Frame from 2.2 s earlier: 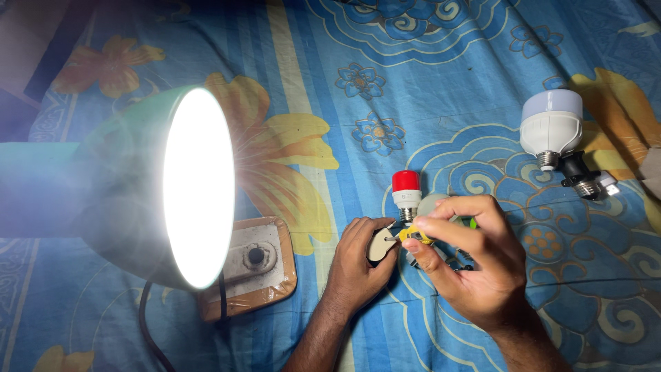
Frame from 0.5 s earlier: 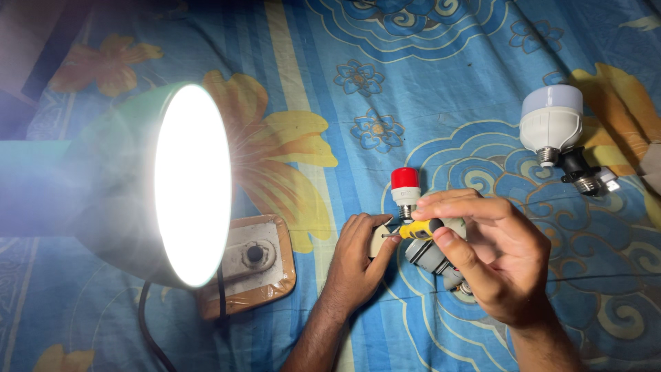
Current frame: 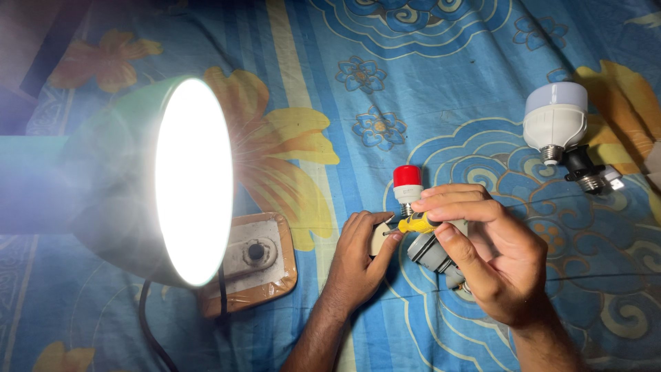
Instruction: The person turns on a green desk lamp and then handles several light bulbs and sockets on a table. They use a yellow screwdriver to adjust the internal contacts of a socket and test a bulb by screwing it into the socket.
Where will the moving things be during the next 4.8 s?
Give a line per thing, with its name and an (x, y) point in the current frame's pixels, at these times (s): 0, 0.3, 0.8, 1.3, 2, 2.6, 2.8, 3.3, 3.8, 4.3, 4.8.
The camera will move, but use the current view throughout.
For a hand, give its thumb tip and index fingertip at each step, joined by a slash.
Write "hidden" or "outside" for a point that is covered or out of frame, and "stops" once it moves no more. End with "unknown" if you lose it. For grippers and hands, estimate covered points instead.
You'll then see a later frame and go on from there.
yellow screwdriver: (410, 225) (408, 231) (410, 230) (405, 233) (407, 229) (409, 230) (406, 230) (404, 233) (406, 233) (411, 221) (397, 231)
right hand: (441, 232)/(438, 215) (422, 243)/(431, 225) (428, 240)/(436, 223) (419, 248)/(426, 230) (426, 235)/(428, 222) (423, 236)/(435, 220) (427, 236)/(432, 223) (420, 237)/(427, 222) (432, 247)/(432, 231) (448, 227)/(449, 210) (424, 237)/(428, 229)

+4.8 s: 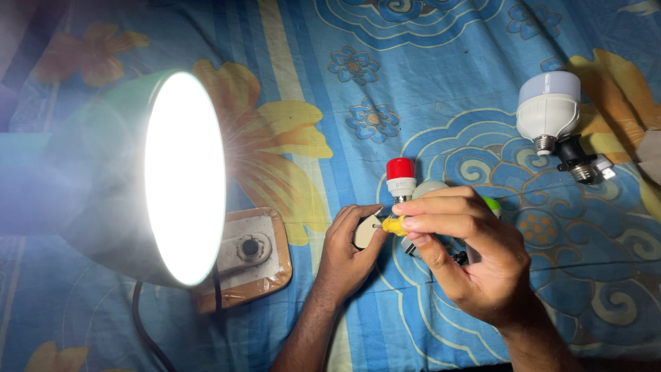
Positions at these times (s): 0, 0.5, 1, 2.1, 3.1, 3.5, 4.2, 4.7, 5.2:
yellow screwdriver: (391, 224) (394, 224) (424, 209) (527, 236) (527, 236) (527, 236) (527, 236) (527, 236) (538, 223)
cream plug-in bulb socket: (366, 231) (368, 233) (368, 228) (398, 224) (404, 223) (395, 226) (382, 219) (382, 214) (381, 208)
left hand: (385, 229)/(381, 208) (387, 231)/(381, 209) (391, 231)/(378, 203) (392, 237)/(384, 207) (396, 240)/(391, 211) (387, 238)/(375, 196) (375, 232)/(363, 210) (384, 233)/(371, 214) (379, 230)/(374, 210)
right hand: (418, 230)/(421, 222) (409, 233)/(415, 219) (448, 208)/(473, 191) (399, 246)/(393, 215) (410, 236)/(402, 210) (408, 219)/(397, 203) (381, 245)/(380, 193) (517, 201)/(522, 177) (531, 195)/(534, 177)

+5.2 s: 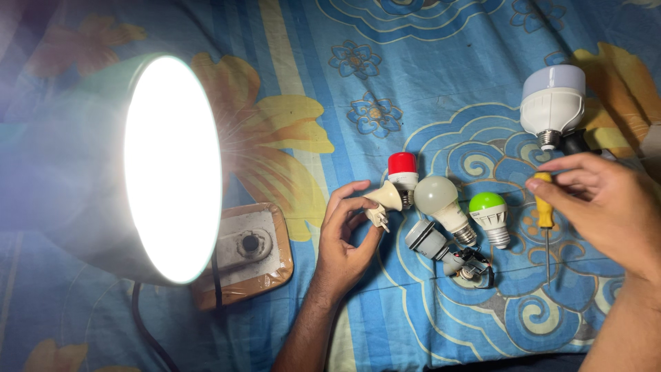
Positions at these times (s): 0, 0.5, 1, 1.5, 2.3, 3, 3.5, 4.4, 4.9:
yellow screwdriver: (545, 218) (505, 193) (472, 197) (443, 207) (404, 214) (398, 215) stops
cream plug-in bulb socket: (383, 203) (390, 208) (383, 211) (371, 220) (380, 222) stops
right hand: (536, 189)/(539, 170) (538, 167)/(559, 150) (487, 190)/(504, 157) (453, 210)/(469, 171) (409, 217)/(418, 175) (394, 221)/(403, 196) (394, 212)/(405, 196) (404, 206)/(407, 199) (404, 212)/(404, 199)

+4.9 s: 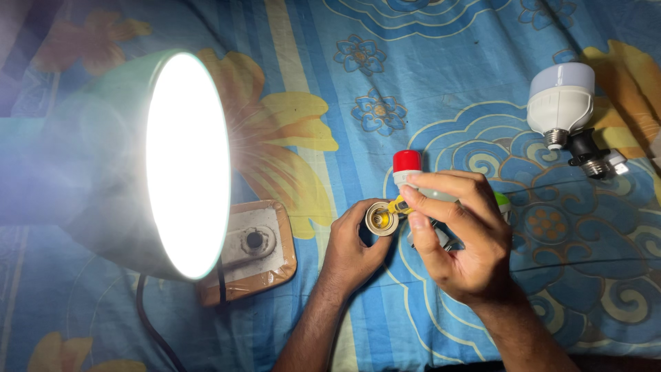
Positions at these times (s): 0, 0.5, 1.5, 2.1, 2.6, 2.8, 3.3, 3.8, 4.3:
yellow screwdriver: (398, 205) (389, 207) (383, 204) (393, 204) (383, 206) (394, 204) (389, 207) (383, 212) (384, 216)
right hand: (407, 210)/(407, 196) (395, 209)/(398, 200) (397, 204)/(396, 193) (419, 208)/(411, 188) (391, 212)/(399, 199) (399, 203)/(416, 188) (409, 206)/(404, 195) (402, 212)/(404, 196) (399, 221)/(401, 203)

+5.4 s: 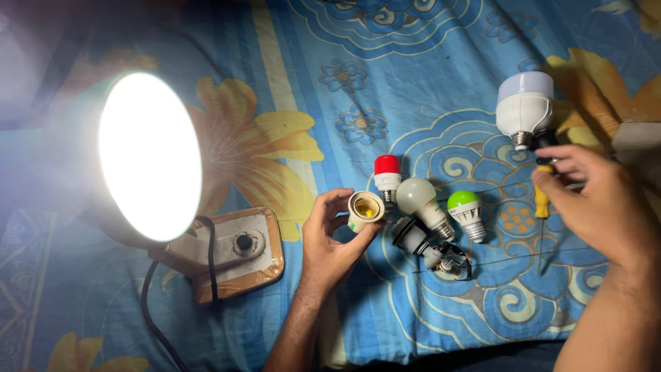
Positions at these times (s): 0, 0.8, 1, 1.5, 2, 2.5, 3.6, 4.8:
yellow screwdriver: (542, 209) (519, 218) stops
cream plug-in bulb socket: (365, 210) (395, 233) (393, 236) (391, 237) (386, 237) (329, 214) (256, 251) (247, 302)
left hand: (379, 222)/(355, 192) (397, 255)/(386, 221) (394, 259)/(384, 220) (386, 261)/(372, 229) (383, 258)/(372, 228) (334, 230)/(311, 209) (281, 277)/(246, 241) (272, 321)/(242, 288)
right hand: (533, 175)/(538, 150) (409, 250)/(388, 218) (407, 252)/(387, 220) (407, 257)/(389, 221) (407, 259)/(389, 216) (431, 221)/(416, 190) (302, 205)/(309, 165) outside/(279, 354)

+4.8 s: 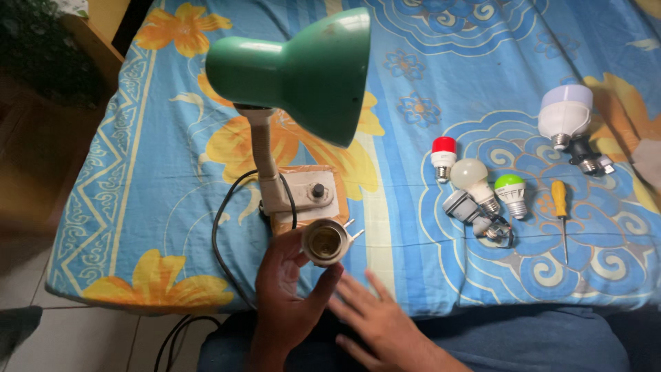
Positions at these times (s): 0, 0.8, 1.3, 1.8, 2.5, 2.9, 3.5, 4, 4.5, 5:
cream plug-in bulb socket: (325, 243) (408, 190) stops
gray bulb socket: (467, 210) (467, 210) (462, 209) (460, 215) (476, 244) (450, 221) (467, 212) (454, 211) stops
round frosted white bulb: (473, 182) (473, 182) (473, 182) (473, 182) (463, 176) (487, 173) (550, 153) (485, 165) stops
left hand: (338, 267)/(315, 233) (409, 204)/(393, 175) (417, 210)/(400, 172) (436, 240)/(421, 222) (495, 269)/(474, 223) (459, 222)/(456, 221) (484, 232)/(460, 190) (474, 228)/(462, 206) (474, 230)/(459, 210) (472, 230)/(458, 211)
right hand: (343, 344)/(329, 306) (466, 198)/(472, 169) (450, 227)/(457, 190) (455, 234)/(462, 205) (454, 190)/(461, 158) (479, 178)/(497, 146) (557, 166)/(584, 131) (483, 186)/(511, 135) (498, 177)/(501, 140) (506, 172)/(494, 140)

